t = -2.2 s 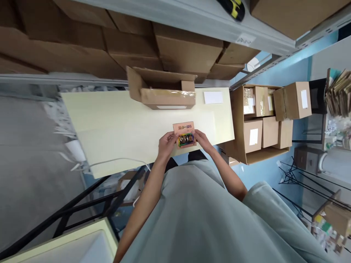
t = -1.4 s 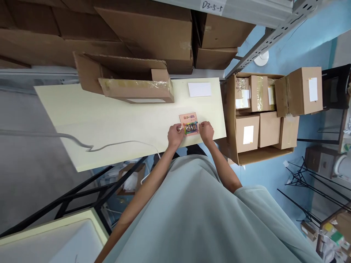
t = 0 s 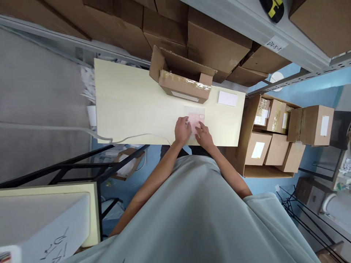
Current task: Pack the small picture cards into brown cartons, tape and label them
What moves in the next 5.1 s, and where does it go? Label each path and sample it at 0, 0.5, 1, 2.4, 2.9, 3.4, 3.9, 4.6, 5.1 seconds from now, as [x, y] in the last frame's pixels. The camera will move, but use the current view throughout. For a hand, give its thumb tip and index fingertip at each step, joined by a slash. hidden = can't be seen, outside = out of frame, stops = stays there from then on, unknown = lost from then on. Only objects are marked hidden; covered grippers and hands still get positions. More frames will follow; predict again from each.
black and yellow utility knife: [271, 7] [271, 7] outside [189, 116] [186, 116] [185, 135] [205, 134] outside outside
left hand: [188, 123]/[189, 117] [199, 105]/[205, 103] outside [180, 108]/[180, 110] [180, 107]/[179, 109] unknown
right hand: [197, 134]/[193, 128] [209, 112]/[207, 103] [266, 4]/outside [189, 122]/[192, 116] [187, 123]/[191, 116] [190, 144]/[189, 136] [208, 140]/[209, 132] outside [219, 123]/[216, 120]

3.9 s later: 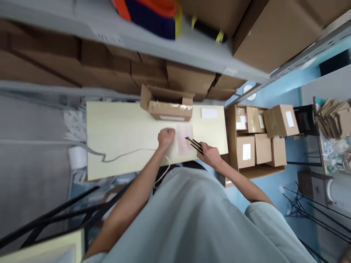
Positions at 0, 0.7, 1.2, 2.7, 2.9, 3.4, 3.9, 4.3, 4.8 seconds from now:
small pink picture card: [185, 140] [185, 140] [185, 140] [177, 145] [172, 147] [143, 134] [157, 134] [158, 124] [137, 133]
translucent white wrapping sheet: [185, 139] [185, 139] [185, 139] [176, 143] [170, 145] [144, 131] [160, 132] [160, 124] [143, 128]
black and yellow utility knife: [195, 145] [211, 41] [213, 47] stops
left hand: [177, 129]/[180, 131] [211, 81]/[216, 72] [174, 144]/[173, 140] [167, 140]/[171, 138] [162, 148]/[168, 141] [149, 135]/[156, 134] [154, 132]/[153, 126] [145, 129]/[146, 126] [131, 131]/[133, 120]
right hand: [199, 150]/[199, 143] [217, 50]/[214, 44] [206, 134]/[204, 132] [184, 143]/[189, 144] [182, 146]/[188, 144] [152, 135]/[162, 129] [167, 133]/[171, 135] [165, 127]/[169, 126] [160, 130]/[167, 124]

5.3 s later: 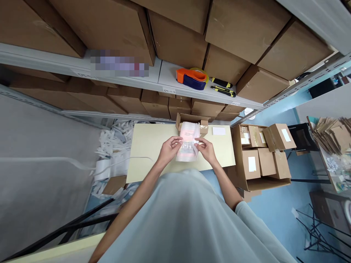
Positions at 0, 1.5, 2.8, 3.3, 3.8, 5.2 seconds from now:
small pink picture card: [188, 143] [147, 139] [150, 139] [150, 139] [150, 139] [191, 137]
translucent white wrapping sheet: [188, 141] [147, 138] [151, 138] [151, 138] [151, 138] [191, 134]
small brown carton: [192, 124] [192, 124] [193, 147] [194, 148] [196, 148] hidden
left hand: [184, 142]/[182, 140] [144, 145]/[147, 139] [184, 152]/[179, 150] [189, 155]/[180, 142] [185, 154]/[175, 144] [189, 140]/[184, 136]
right hand: [194, 144]/[194, 140] [154, 141]/[155, 139] [210, 150]/[208, 152] [200, 150]/[203, 135] unknown

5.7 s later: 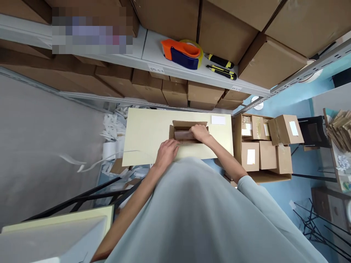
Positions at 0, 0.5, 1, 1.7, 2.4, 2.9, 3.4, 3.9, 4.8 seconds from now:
orange and blue tape dispenser: [182, 54] [182, 54] [182, 54] [182, 54] [182, 54] [177, 53] [177, 92] [177, 136] [176, 149]
left hand: [178, 147]/[181, 145] [176, 142]/[178, 142] [177, 144]/[179, 139] [176, 138]/[176, 131] [173, 122]/[174, 119] [165, 71]/[168, 63] [149, 101]/[154, 95] [134, 129]/[148, 123] [155, 141]/[160, 142]
right hand: [195, 132]/[192, 133] [207, 134]/[208, 130] [197, 144]/[204, 124] [200, 139]/[200, 133] [198, 116]/[194, 112] [181, 64]/[181, 50] unknown

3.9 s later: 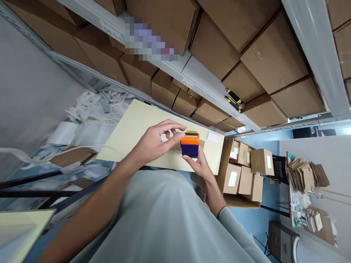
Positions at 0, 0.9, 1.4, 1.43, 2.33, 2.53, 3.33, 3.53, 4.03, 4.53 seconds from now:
small brown carton: [178, 145] [178, 145] [178, 145] [178, 145] [178, 145] [182, 142] [192, 146] [191, 146] [177, 147] [178, 147]
orange and blue tape dispenser: [190, 145] [183, 156] [189, 167] [192, 168] [196, 144] [196, 144] [227, 158] [224, 158] [208, 156] [204, 154]
left hand: [184, 133]/[186, 130] [184, 145]/[181, 147] [177, 150]/[175, 153] [176, 149]/[173, 152] [173, 136]/[170, 139] [172, 138]/[169, 139] [179, 140]/[177, 142] [178, 141]/[175, 140] [161, 140]/[159, 140] [163, 137]/[159, 134]
right hand: [182, 156]/[187, 142] [180, 170]/[183, 157] [190, 171]/[192, 171] [193, 172]/[195, 172] [195, 146]/[200, 147] [194, 146]/[200, 147] [226, 161]/[228, 162] [222, 160]/[226, 162] [206, 158]/[210, 156] [199, 155]/[202, 155]

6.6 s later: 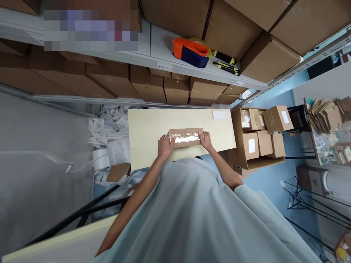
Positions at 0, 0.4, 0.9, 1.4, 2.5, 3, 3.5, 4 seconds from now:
small brown carton: [185, 137] [194, 129] [196, 130] [199, 127] stops
white adhesive label: [219, 115] [219, 115] [219, 115] [218, 114] [223, 113] [211, 113] [212, 113] [214, 131]
left hand: [175, 137]/[173, 135] [178, 140]/[180, 131] [189, 133]/[176, 125] [217, 119]/[212, 116] [220, 109]/[217, 112] [207, 110]/[206, 111] [208, 109]/[208, 112] [216, 119]/[209, 123]
right hand: [198, 133]/[199, 134] [209, 139]/[208, 134] [215, 132]/[215, 130] [223, 117]/[222, 116] [221, 115]/[219, 116] [214, 117]/[211, 112] [215, 116]/[212, 111] [219, 132]/[220, 134]

